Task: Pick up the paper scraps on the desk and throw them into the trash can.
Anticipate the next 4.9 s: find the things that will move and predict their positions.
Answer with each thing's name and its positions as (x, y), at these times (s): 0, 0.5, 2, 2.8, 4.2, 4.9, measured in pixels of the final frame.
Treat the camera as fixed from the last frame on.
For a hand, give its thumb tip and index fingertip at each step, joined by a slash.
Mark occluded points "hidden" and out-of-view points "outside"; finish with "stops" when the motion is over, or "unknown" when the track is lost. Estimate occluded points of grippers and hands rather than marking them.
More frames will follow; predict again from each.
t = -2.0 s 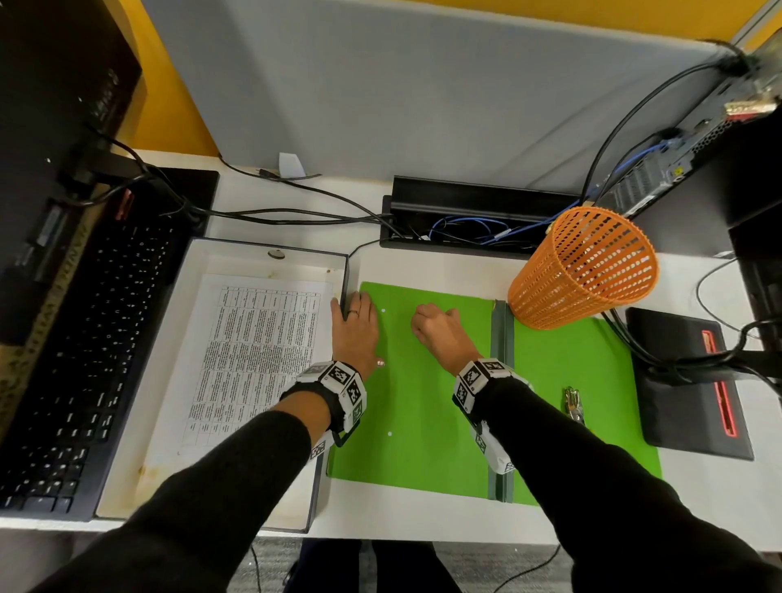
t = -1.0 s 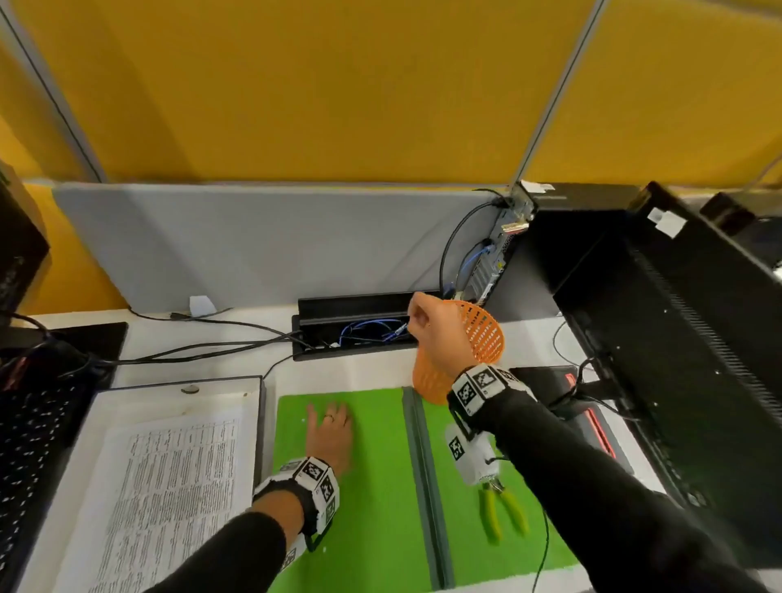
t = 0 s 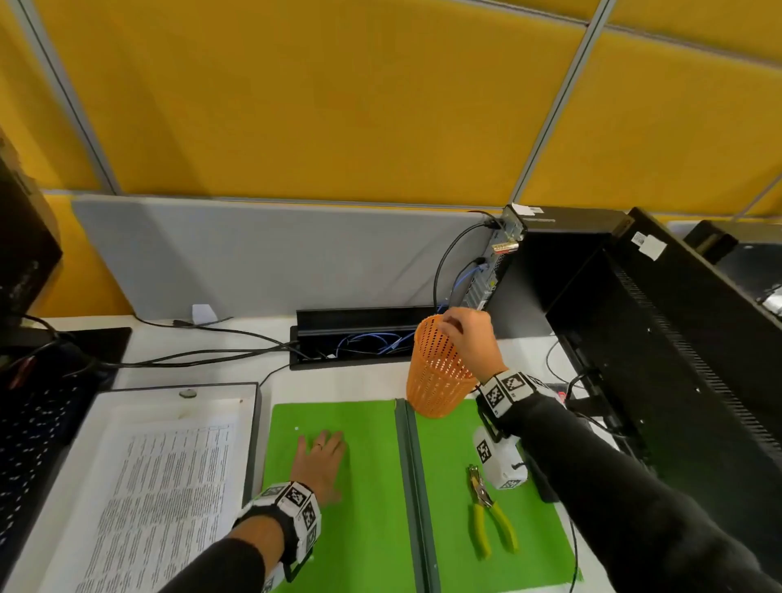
tiny white paper scrap: (296, 428) (296, 428) (296, 405) (425, 326) hidden hidden
left hand: (341, 491)/(344, 434) (273, 474)/(282, 435) (274, 489)/(279, 428) (329, 470)/(334, 428) (283, 590)/(305, 484) (281, 590)/(305, 484)
right hand: (439, 322)/(438, 326) (314, 410)/(311, 410) (310, 417)/(301, 418) (431, 331)/(424, 330) (314, 565)/(311, 554) (318, 568)/(313, 569)

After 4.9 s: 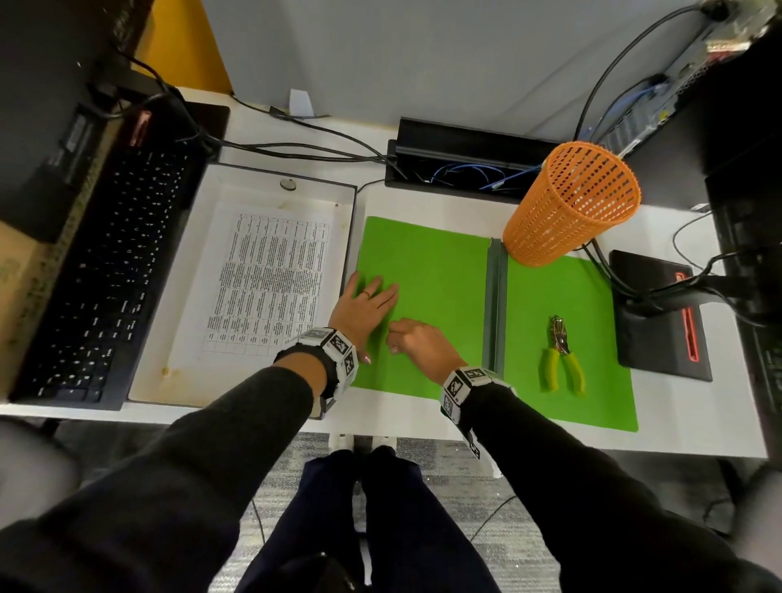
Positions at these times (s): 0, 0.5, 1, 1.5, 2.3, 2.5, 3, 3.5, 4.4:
tiny white paper scrap: (392, 346) (404, 326) (485, 205) (595, 170) hidden hidden hidden hidden hidden
tiny white paper scrap: hidden hidden hidden hidden (363, 298) (363, 298) (363, 298) (363, 298) (369, 269)
left hand: (367, 363)/(395, 290) (369, 364)/(396, 289) (391, 350)/(421, 285) (423, 304)/(446, 272) (417, 316)/(443, 272) (411, 336)/(437, 277) (369, 364)/(388, 309) stops
right hand: (400, 356)/(396, 355) (428, 343)/(410, 338) (496, 218)/(487, 219) (607, 173)/(595, 171) (603, 170)/(602, 173) (554, 152)/(550, 160) (379, 280)/(375, 277) (364, 297)/(365, 299) (391, 287)/(371, 282)

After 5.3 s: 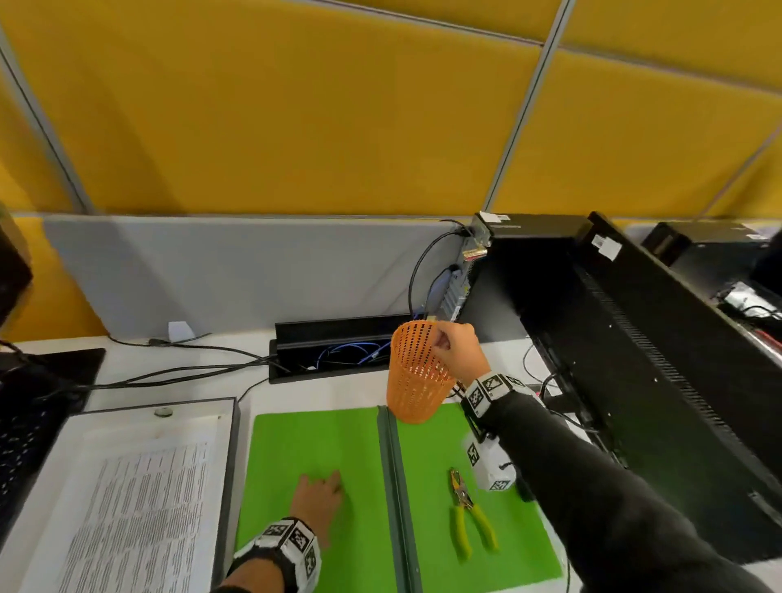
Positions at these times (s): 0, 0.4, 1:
left hand: (327, 533)/(343, 478) (327, 534)/(345, 474) (323, 477)/(298, 463)
right hand: (440, 349)/(434, 350) (444, 356)/(440, 353) (426, 311)/(427, 317)

